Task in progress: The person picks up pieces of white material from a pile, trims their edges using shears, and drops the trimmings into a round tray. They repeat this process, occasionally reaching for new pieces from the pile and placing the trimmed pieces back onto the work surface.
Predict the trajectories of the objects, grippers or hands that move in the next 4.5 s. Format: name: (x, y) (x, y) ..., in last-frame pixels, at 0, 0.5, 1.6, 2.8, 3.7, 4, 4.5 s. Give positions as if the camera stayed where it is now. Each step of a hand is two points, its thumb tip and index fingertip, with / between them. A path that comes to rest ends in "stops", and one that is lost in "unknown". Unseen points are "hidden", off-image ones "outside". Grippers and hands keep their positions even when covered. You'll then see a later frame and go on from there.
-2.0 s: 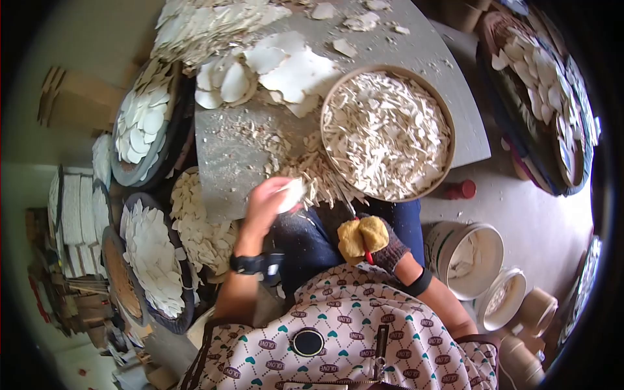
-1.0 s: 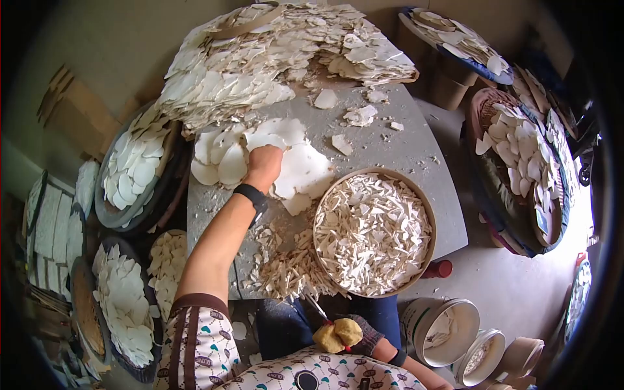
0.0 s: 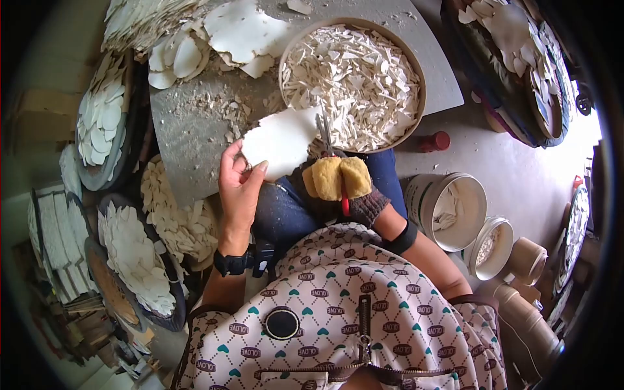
shears with yellow padded handles: (332, 164) (327, 176) (351, 169) (354, 167) (324, 176) (315, 185) (319, 175)
medium white slice: (282, 141) (269, 134) (315, 114) (327, 145) (279, 151) (267, 161) (277, 158)
left hand: (264, 163)/(246, 141) (267, 146)/(231, 129) (313, 123)/(295, 96) (323, 147)/(313, 110) (269, 154)/(269, 132) (258, 162)/(259, 140) (267, 157)/(263, 131)
right hand: (329, 177)/(321, 168) (315, 197)/(310, 182) (340, 184)/(334, 173) (344, 179)/(339, 170) (319, 197)/(312, 186) (309, 211)/(303, 197) (312, 189)/(307, 186)

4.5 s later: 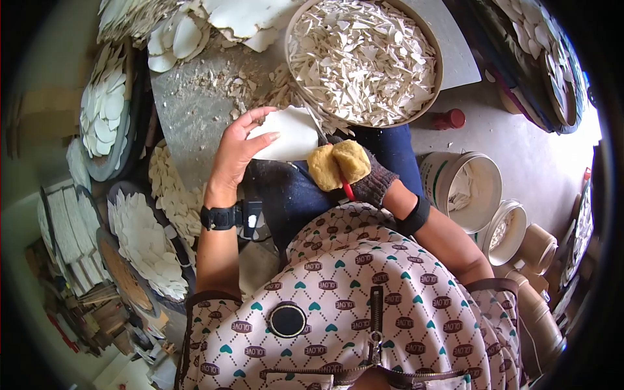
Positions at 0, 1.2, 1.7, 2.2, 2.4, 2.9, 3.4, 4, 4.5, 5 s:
shears with yellow padded handles: (331, 151) (369, 148) (366, 149) (371, 149) (376, 139) (351, 152) (338, 150) (325, 172) (349, 168) (348, 169)
medium white slice: (286, 135) (326, 97) (333, 108) (332, 121) (322, 113) (273, 136) (240, 190) hidden hidden hidden
left hand: (275, 134)/(269, 106) (324, 91)/(305, 67) (331, 102)/(318, 76) (331, 114)/(332, 93) (302, 118)/(311, 108) (256, 150)/(250, 128) (217, 198)/(218, 181) (123, 221)/(123, 213) (226, 24)/(221, 31) (218, 17)/(206, 18)
right hand: (324, 167)/(319, 164) (360, 163)/(355, 154) (356, 165)/(351, 157) (362, 167)/(360, 156) (383, 146)/(371, 141) (359, 159)/(343, 150) (360, 150)/(338, 150) (329, 176)/(319, 177) (351, 183)/(343, 173) (343, 190)/(339, 179)

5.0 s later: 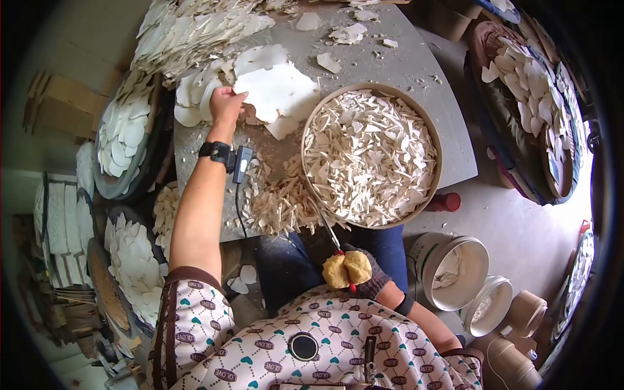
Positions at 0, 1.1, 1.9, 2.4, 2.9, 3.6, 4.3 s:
shears with yellow padded handles: (341, 256) (335, 257) (332, 255) (330, 253) (329, 244) (331, 251) (322, 248)
large white slice: (277, 92) (261, 164) (288, 197) (299, 203) (304, 203) (285, 178) (276, 187)
left hand: (246, 93)/(236, 89) (239, 204)/(225, 180) (263, 226)/(252, 201) (271, 230)/(266, 204) (274, 230)/(272, 206) (244, 208)/(243, 186) (253, 206)/(255, 208)
right hand: (334, 274)/(332, 264) (346, 247)/(333, 257) (327, 271)/(320, 265) (322, 274)/(316, 262) (317, 266)/(314, 256) (332, 258)/(325, 254) (330, 254)/(319, 249)

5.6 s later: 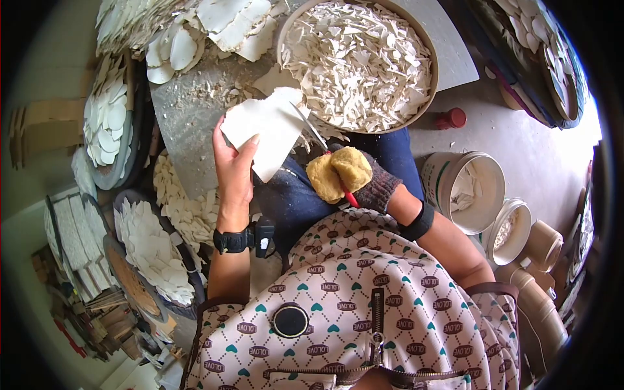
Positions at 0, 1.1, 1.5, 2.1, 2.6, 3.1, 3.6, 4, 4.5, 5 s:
shears with yellow padded handles: (331, 159) (332, 174) (311, 176) (330, 153) (354, 158) (350, 163) (333, 172) (330, 173) (336, 161) (331, 154)
large white slice: (265, 130) (244, 126) (225, 141) (265, 143) (281, 107) (279, 108) (252, 132) (256, 136) (250, 119) (282, 134)
left hand: (255, 137)/(232, 116) (236, 137)/(236, 135) (208, 149)/(206, 137) (262, 160)/(247, 130) (267, 124)/(243, 103) (263, 122)/(236, 96) (230, 141)/(232, 145) (238, 146)/(240, 151) (231, 137)/(233, 122) (274, 154)/(263, 134)
right hand: (325, 190)/(318, 172) (335, 199)/(322, 186) (312, 195)/(304, 185) (328, 164)/(316, 161) (347, 183)/(338, 174) (342, 193)/(337, 178) (339, 185)/(326, 182) (334, 199)/(319, 189) (329, 181)/(324, 177) (322, 176)/(316, 165)

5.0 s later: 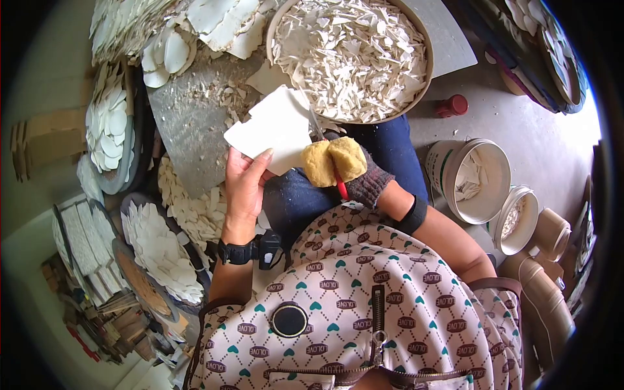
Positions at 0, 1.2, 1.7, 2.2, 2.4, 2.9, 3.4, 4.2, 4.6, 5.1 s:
shears with yellow padded handles: (326, 146) (320, 152) (324, 154) (325, 158) (326, 157) (340, 155) (346, 153) (347, 149) (350, 150) (354, 147)
large white slice: (274, 130) (266, 148) (257, 128) (255, 124) (257, 118) (277, 112) (291, 113) (276, 112) (281, 107) (267, 129)
left hand: (267, 150)/(256, 131) (258, 160)/(242, 130) (265, 151)/(234, 134) (256, 140)/(227, 123) (255, 136)/(231, 114) (271, 129)/(252, 98) (280, 129)/(265, 97) (263, 121)/(239, 101) (267, 111)/(249, 87) (242, 137)/(244, 131)
right hand: (317, 169)/(310, 159) (312, 170)/(304, 165) (315, 181)/(313, 168) (319, 187)/(316, 168) (322, 173)/(315, 166) (333, 180)/(327, 168) (337, 174)/(334, 166) (339, 169)/(331, 161) (343, 169)/(339, 159) (358, 158)/(345, 152)

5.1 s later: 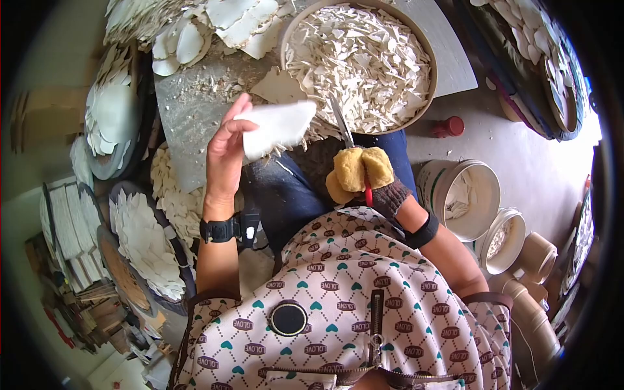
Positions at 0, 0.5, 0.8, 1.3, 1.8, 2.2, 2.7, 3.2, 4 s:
shears with yellow padded handles: (355, 154) (342, 158) (347, 152) (352, 160) (327, 187) (329, 191) (332, 180) (322, 168) (315, 152)
large white slice: (276, 127) (280, 131) (294, 126) (240, 157) hidden hidden hidden hidden hidden
white wedge-shaped offcut: (280, 87) (280, 87) (280, 87) (280, 87) (280, 87) (279, 89) (251, 108) (285, 128) (273, 123)
left hand: (251, 132)/(254, 126) (264, 138)/(240, 110) (279, 132)/(260, 101) (212, 145)/(216, 123) (193, 109)/(195, 95) (270, 100)/(266, 69) (239, 130)/(241, 122) (265, 143)/(262, 122) (259, 131)/(261, 115)
right hand: (358, 165)/(346, 158) (348, 167)/(336, 159) (351, 160)/(337, 155) (367, 159)/(347, 156) (331, 173)/(322, 181) (328, 185)/(323, 191) (340, 166)/(332, 177) (327, 176)/(316, 173) (310, 180)/(306, 170)

